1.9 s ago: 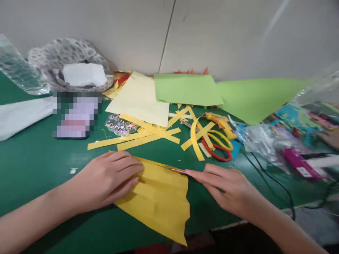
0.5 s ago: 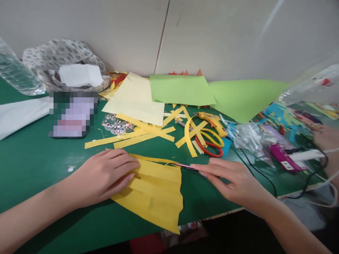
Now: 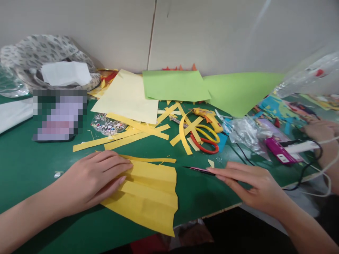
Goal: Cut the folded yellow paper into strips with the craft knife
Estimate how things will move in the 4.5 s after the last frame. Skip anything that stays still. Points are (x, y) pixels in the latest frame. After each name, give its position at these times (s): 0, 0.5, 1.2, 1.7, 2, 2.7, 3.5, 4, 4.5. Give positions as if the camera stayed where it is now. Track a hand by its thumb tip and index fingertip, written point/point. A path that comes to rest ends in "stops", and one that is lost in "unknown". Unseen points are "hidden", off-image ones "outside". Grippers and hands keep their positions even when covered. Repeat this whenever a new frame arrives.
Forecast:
pink craft knife: (204, 171) (189, 158) (163, 139) (148, 147) (146, 148) (151, 141) (142, 145) (161, 140) (164, 152)
folded yellow paper sheet: (147, 193) (144, 194) (151, 200) (154, 202) (153, 203) (154, 205) (160, 192) (165, 187) (165, 187)
thin yellow paper strip: (148, 159) (143, 160) (152, 160) (150, 158) (149, 157) (146, 155) (154, 155) (159, 155) (159, 155)
left hand: (121, 178)/(133, 170) (121, 183)/(134, 170) (128, 199)/(144, 174) (134, 203)/(147, 176) (132, 201)/(143, 176) (128, 199)/(143, 172) (121, 167)/(130, 170) (115, 150)/(118, 148) (126, 146)/(126, 148)
right hand: (222, 176)/(207, 168) (185, 166)/(181, 153) (157, 158)/(168, 158) (149, 163)/(161, 164) (152, 162)/(159, 166) (158, 151)/(161, 158) (150, 151)/(151, 157) (167, 145)/(176, 158) (168, 153)/(167, 155)

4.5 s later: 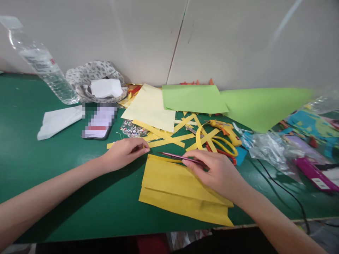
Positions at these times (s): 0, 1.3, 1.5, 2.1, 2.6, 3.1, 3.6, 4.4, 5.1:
pink craft knife: (182, 158) (166, 162) (163, 161) (163, 161) (165, 161) (164, 160) (165, 160) (183, 160) (164, 160)
thin yellow paper strip: (172, 160) (160, 158) (158, 159) (160, 158) (160, 158) (160, 158) (159, 158) (169, 159) (155, 158)
left hand: (148, 149)/(147, 152) (142, 158)/(141, 159) (142, 157)/(142, 159) (142, 157)/(142, 159) (143, 156)/(143, 157) stops
right hand: (186, 160)/(184, 161) (180, 164)/(164, 158) (183, 164)/(163, 159) (187, 164)/(164, 158) (185, 160)/(166, 158) (185, 161)/(165, 156) (189, 162)/(167, 157) (203, 159)/(183, 158) (185, 161)/(166, 157)

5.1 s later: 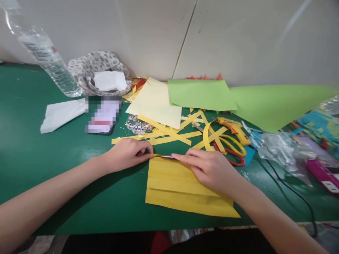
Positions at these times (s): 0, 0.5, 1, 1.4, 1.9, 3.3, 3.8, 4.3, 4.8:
pink craft knife: (171, 157) (184, 158) (170, 157) (176, 158) (171, 157) (168, 159) (165, 158) (166, 158) (173, 159)
thin yellow paper strip: (160, 155) (168, 156) (162, 155) (165, 156) (161, 155) (161, 157) (158, 156) (159, 156) (166, 156)
right hand: (193, 160)/(172, 155) (203, 158)/(186, 156) (191, 161)/(171, 155) (199, 160)/(178, 156) (192, 160)/(172, 155) (191, 162)/(170, 158) (189, 161)/(167, 156) (189, 162)/(167, 156) (197, 162)/(174, 157)

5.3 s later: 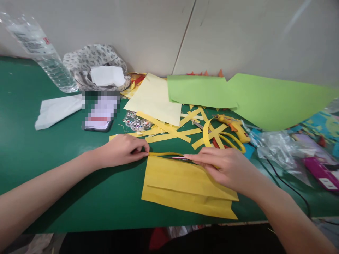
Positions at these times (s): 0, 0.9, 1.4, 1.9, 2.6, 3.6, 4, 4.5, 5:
pink craft knife: (182, 158) (164, 157) (166, 157) (164, 157) (164, 158) (161, 160) stops
folded yellow paper sheet: (186, 187) (185, 187) (185, 187) (184, 187) (184, 192) (184, 195) stops
thin yellow paper strip: (172, 154) (170, 153) (172, 153) (171, 153) (173, 153) (173, 153) (174, 152) (174, 152) (177, 144)
right hand: (205, 158)/(184, 157) (188, 158)/(166, 154) (191, 158)/(169, 155) (189, 158)/(167, 155) (188, 161)/(167, 156) (183, 164)/(165, 161) (181, 161)/(165, 159) (179, 161)/(164, 158) (177, 161)/(163, 159)

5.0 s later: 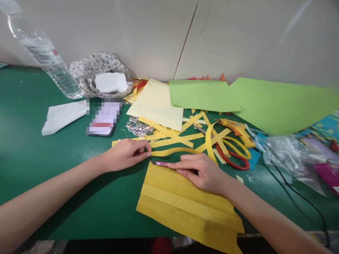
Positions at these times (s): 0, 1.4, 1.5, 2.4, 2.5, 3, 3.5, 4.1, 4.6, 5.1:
pink craft knife: (163, 164) (202, 144) (203, 143) (234, 129) (236, 128) (198, 149) (207, 144) (202, 147) (203, 151) (276, 125)
folded yellow paper sheet: (188, 205) (190, 212) (187, 210) (173, 125) (173, 137) (178, 143) (175, 144) (175, 143) (176, 144) (177, 144)
thin yellow paper strip: (179, 150) (176, 138) (176, 137) hidden hidden hidden hidden hidden hidden hidden
left hand: (149, 154)/(148, 155) (154, 180)/(154, 169) (154, 175)/(153, 169) (136, 136)/(144, 132) (141, 151)/(163, 158) (148, 151)/(146, 152) (152, 163)/(160, 155) (150, 162)/(159, 153) (150, 162)/(159, 153) (144, 144)/(142, 146)
right hand: (179, 168)/(165, 165) (209, 151)/(198, 141) (209, 151)/(199, 140) (233, 135)/(232, 126) (234, 135)/(233, 126) (206, 154)/(202, 150) (194, 158)/(210, 157) (197, 156)/(199, 156) (196, 154)/(199, 159) (234, 131)/(255, 150)

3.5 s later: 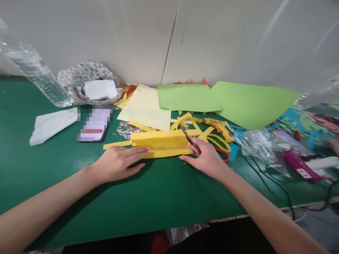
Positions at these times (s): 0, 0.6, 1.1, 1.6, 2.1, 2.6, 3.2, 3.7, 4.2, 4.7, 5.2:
pink craft knife: (191, 141) (187, 145) (189, 148) (242, 121) (233, 125) (189, 152) (169, 166) (174, 157) (177, 152) (198, 158) (176, 183)
folded yellow paper sheet: (163, 144) (163, 143) (164, 143) (164, 143) (168, 143) (166, 149) (170, 150) (169, 151) (167, 151) (167, 145) (166, 145)
left hand: (142, 163)/(150, 155) (141, 162)/(149, 154) (141, 162)/(149, 153) (134, 146)/(132, 148) (139, 150)/(135, 142) (139, 149)/(132, 150) (139, 158)/(135, 150) (139, 160)/(136, 151) (141, 160)/(136, 151) (145, 162)/(144, 156) (142, 156)/(134, 160)
right hand: (181, 155)/(194, 153) (184, 153)/(185, 153) (183, 151)/(186, 155) (212, 129)/(230, 143) (203, 137)/(224, 148) (177, 156)/(187, 165) (172, 171)/(173, 168) (178, 166)/(174, 155) (170, 153)/(169, 154) (187, 157)/(185, 157) (170, 180)/(166, 182)

